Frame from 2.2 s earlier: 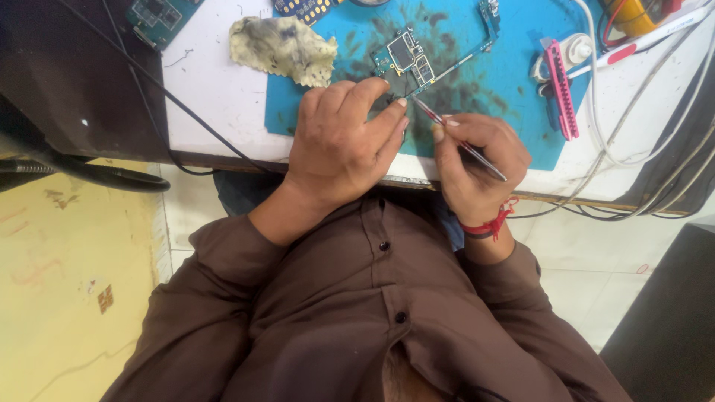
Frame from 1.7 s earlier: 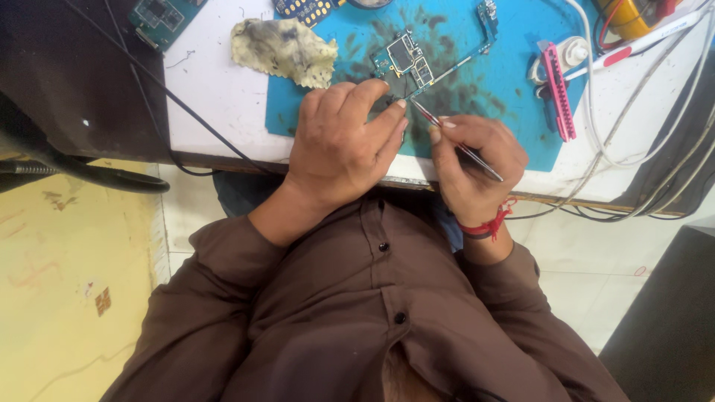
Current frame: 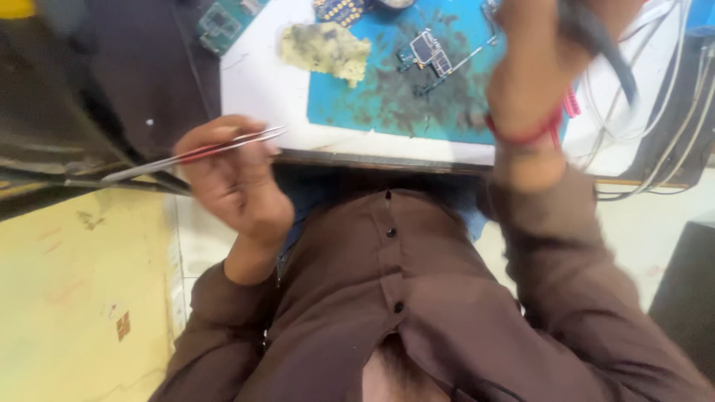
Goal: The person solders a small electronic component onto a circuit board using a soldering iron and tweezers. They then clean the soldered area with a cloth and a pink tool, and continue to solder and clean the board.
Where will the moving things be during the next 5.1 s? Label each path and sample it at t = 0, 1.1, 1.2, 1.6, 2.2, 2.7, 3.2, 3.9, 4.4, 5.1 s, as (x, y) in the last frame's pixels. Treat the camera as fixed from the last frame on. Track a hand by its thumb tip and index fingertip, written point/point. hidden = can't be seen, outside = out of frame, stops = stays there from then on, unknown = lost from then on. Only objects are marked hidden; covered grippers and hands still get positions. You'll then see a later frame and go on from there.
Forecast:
red and silver tweezers: (195, 154) (383, 96) stops
soldering iron: (581, 25) (463, 142) stops
left hand: (255, 138)/(234, 133) (407, 87)/(403, 76) (406, 86)/(403, 75) (408, 85)/(404, 72) (407, 87)/(405, 72) stops
right hand: (539, 14)/outside (442, 123)/(459, 116) (441, 122)/(459, 118) stops

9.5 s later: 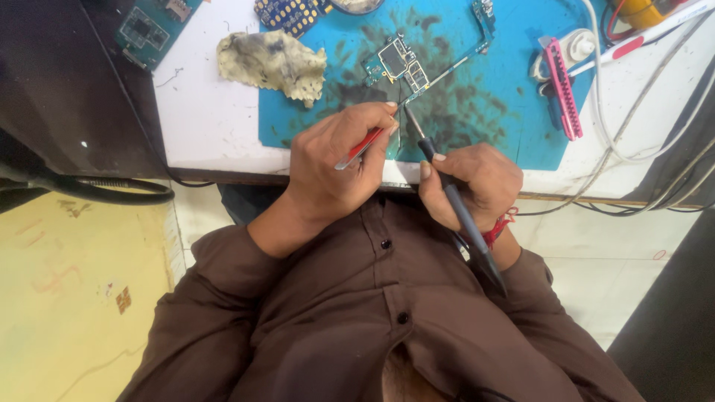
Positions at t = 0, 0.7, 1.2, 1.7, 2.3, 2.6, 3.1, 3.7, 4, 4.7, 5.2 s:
red and silver tweezers: (364, 143) (364, 144) (364, 144) (365, 142) (364, 142) (364, 143) (364, 140) (289, 147) (160, 242) (270, 289) (288, 276)
soldering iron: (449, 188) (451, 187) (449, 188) (452, 187) (451, 188) (451, 187) (452, 191) (525, 201) (434, 26) hidden hidden
stained yellowish cloth: (273, 65) (273, 65) (273, 65) (273, 65) (273, 65) (273, 65) (273, 65) (273, 65) (273, 65) (273, 65) (352, 107)
left hand: (388, 131)/(383, 121) (390, 131)/(385, 121) (389, 131)/(384, 120) (389, 130)/(383, 119) (389, 130)/(383, 121) (390, 129)/(384, 121) (389, 128)/(382, 120) (337, 146)/(315, 132) (217, 224)/(191, 208) (316, 282)/(295, 271) (316, 281)/(328, 258)
right hand: (429, 161)/(445, 161) (430, 161)/(444, 159) (429, 161)/(444, 160) (429, 161)/(444, 160) (430, 162)/(445, 161) (429, 162)/(444, 161) (432, 163)/(447, 160) (467, 157)/(483, 163) (248, 62)/(304, 57) unknown

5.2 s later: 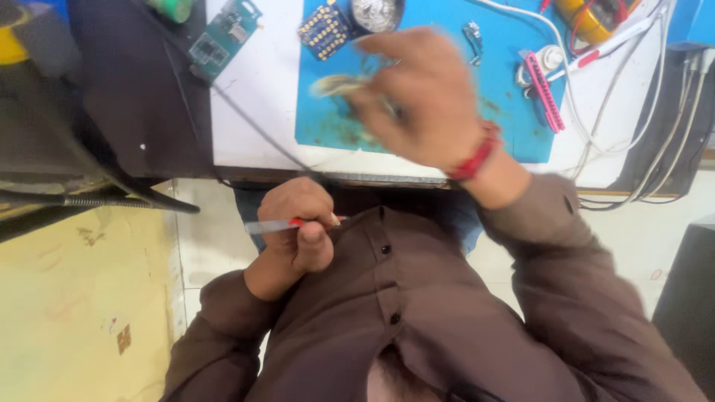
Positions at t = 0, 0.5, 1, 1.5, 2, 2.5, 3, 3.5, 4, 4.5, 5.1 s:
red and silver tweezers: (295, 223) (375, 137) (381, 143) (378, 144) (375, 143) (376, 144) (372, 143) (382, 170) (424, 162) (527, 146) (540, 100)
stained yellowish cloth: (346, 89) (420, 120) (402, 107) (397, 127) (407, 104) (391, 111) (446, 90) (480, 71) stops
left hand: (320, 219)/(329, 215) (387, 125)/(378, 115) (380, 140)/(388, 103) (377, 138)/(385, 102) (380, 131)/(384, 103) (376, 135)/(383, 101) (377, 129)/(381, 98) (389, 156)/(393, 125) (402, 168)/(391, 155) (399, 142)/(373, 138) (383, 108)/(383, 44)
right hand: (380, 98)/(392, 91) (434, 108)/(439, 107) (403, 116)/(400, 93) (407, 137)/(397, 124) (408, 102)/(416, 93) (403, 125)/(393, 103) (455, 97)/(456, 88) (392, 182)/(402, 150) (491, 172)/(483, 163) (485, 122)/(484, 110) (523, 66)/(553, 27)

